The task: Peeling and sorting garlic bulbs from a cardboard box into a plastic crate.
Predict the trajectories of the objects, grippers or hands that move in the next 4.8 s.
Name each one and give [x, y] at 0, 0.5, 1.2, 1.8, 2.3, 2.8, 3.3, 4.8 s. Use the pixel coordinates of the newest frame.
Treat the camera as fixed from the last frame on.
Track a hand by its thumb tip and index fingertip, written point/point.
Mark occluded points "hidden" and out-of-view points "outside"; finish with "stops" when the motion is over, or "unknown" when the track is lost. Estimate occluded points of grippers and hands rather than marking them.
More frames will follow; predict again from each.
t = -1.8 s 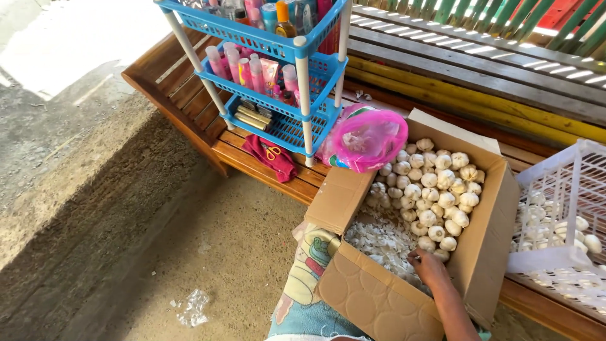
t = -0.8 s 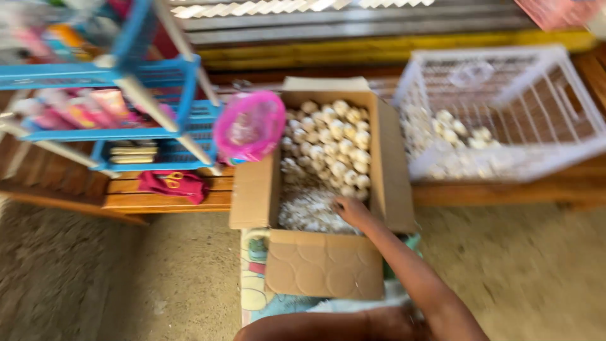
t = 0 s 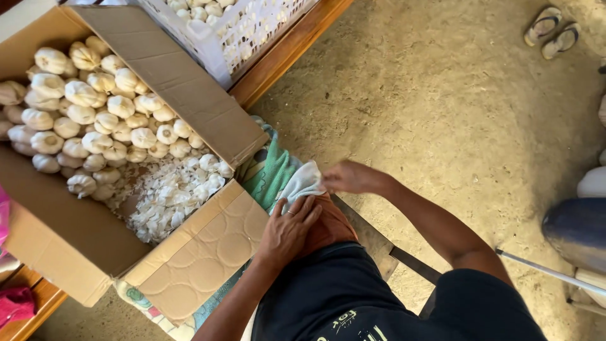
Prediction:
patterned green and white towel: [289, 189] [282, 177] [276, 174] [278, 185] [278, 185] [278, 185] [281, 176] [305, 225]
white garlic bulb: [209, 163] [209, 163] [209, 163] [209, 163] [209, 163] [209, 163] [209, 163] [178, 192]
left hand: [306, 223]/[318, 205] [285, 200]/[291, 180] [272, 201]/[279, 177] [321, 225]/[320, 202] [328, 258]/[328, 214] [301, 228]/[309, 218] [285, 203]/[286, 199] [198, 188]/[185, 179]
right hand: [321, 183]/[324, 189] [318, 215]/[310, 191] [301, 254]/[288, 244] [330, 222]/[323, 199] [337, 244]/[331, 215] [324, 215]/[326, 198] [312, 189]/[311, 171] [333, 192]/[332, 175]

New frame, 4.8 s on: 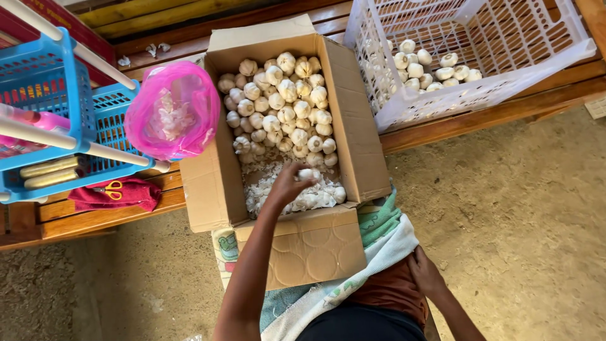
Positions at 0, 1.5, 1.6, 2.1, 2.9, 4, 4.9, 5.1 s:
patterned green and white towel: [365, 265] [344, 287] [344, 287] [344, 287] [360, 284] [209, 254] stops
white garlic bulb: [306, 176] [277, 189] [276, 190] [369, 113] hidden hidden hidden hidden
left hand: [317, 183]/[310, 171] [280, 198]/[274, 178] [279, 201]/[263, 176] [259, 190]/[255, 177] [247, 181]/[242, 168] [237, 199]/[237, 174] [240, 196]/[240, 174] [239, 193]/[239, 173]
right hand: [408, 254]/[412, 239] [284, 199]/[282, 184] [283, 199]/[281, 184] [360, 125]/[373, 108] [422, 248]/[417, 252] [288, 203]/[288, 166] [284, 188]/[291, 189] [286, 177]/[295, 185]

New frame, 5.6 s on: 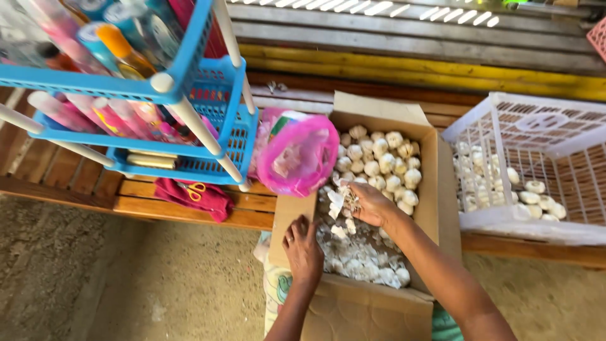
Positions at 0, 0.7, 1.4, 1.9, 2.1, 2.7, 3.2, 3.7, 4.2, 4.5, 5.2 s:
handful of garlic skins: [342, 200] [281, 163] [289, 153] stops
left hand: [308, 242]/[316, 221] [310, 246]/[320, 224] [307, 229]/[306, 217] [247, 210]/[238, 213] [249, 205]/[244, 210] [257, 187]/[252, 193] [285, 157]/[280, 154] [296, 238]/[293, 208] [303, 239]/[303, 211] stops
right hand: [346, 183]/[339, 186] [287, 165]/[289, 165] [308, 182]/[306, 175] [355, 287]/[358, 275] [354, 287]/[358, 276] [350, 286]/[355, 277] [344, 286]/[351, 280] [361, 243]/[362, 240] [338, 249]/[334, 229] [325, 260]/[325, 249] [330, 253]/[331, 222]

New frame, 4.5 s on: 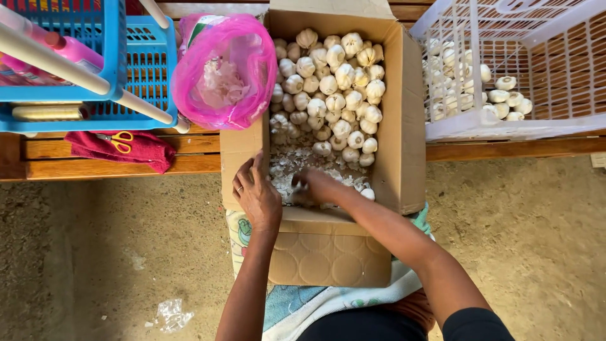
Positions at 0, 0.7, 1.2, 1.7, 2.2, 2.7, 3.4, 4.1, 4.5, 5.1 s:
small garlic bulb: hidden [303, 179] [301, 153] hidden hidden hidden hidden hidden hidden hidden
white garlic bulb: hidden hidden hidden hidden hidden hidden [319, 181] [306, 176] stops
right hand: [294, 198]/[293, 187] [298, 192]/[295, 158] [306, 169]/[306, 144] [286, 204]/[276, 196] [303, 161]/[300, 145] [317, 204]/[315, 189] [313, 180]/[313, 159] [324, 180]/[328, 174] [315, 165]/[313, 159] [348, 199]/[349, 189]

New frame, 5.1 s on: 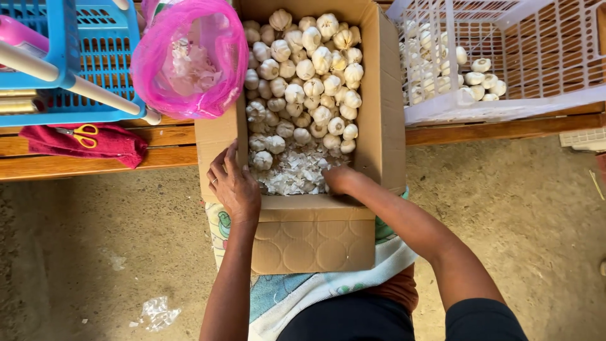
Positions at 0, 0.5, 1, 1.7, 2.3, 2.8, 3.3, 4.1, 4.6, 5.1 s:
white garlic bulb: hidden [320, 190] [292, 173] [296, 148] stops
handful of garlic skins: [295, 176] [295, 176] [295, 176] [295, 176] [293, 179] [264, 183] [269, 180] [277, 177] hidden hidden
right hand: [331, 185]/[331, 176] [327, 192]/[318, 181] [296, 176]/[295, 157] [340, 191]/[343, 182] [320, 183]/[323, 171] [279, 193]/[268, 175] [268, 178]/[263, 152] [288, 197]/[289, 159] [263, 192]/[253, 172] [266, 196]/[267, 194]

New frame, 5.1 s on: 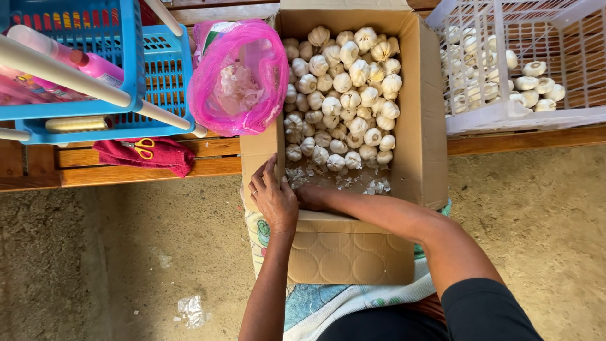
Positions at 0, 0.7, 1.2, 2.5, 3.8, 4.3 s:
handful of garlic skins: hidden [328, 173] [267, 83] [237, 79] stops
right hand: [295, 205]/[296, 203] [319, 158]/[316, 166] [270, 59]/[257, 71] [271, 119]/[276, 116] [334, 166]/[329, 151] [305, 195]/[291, 184]

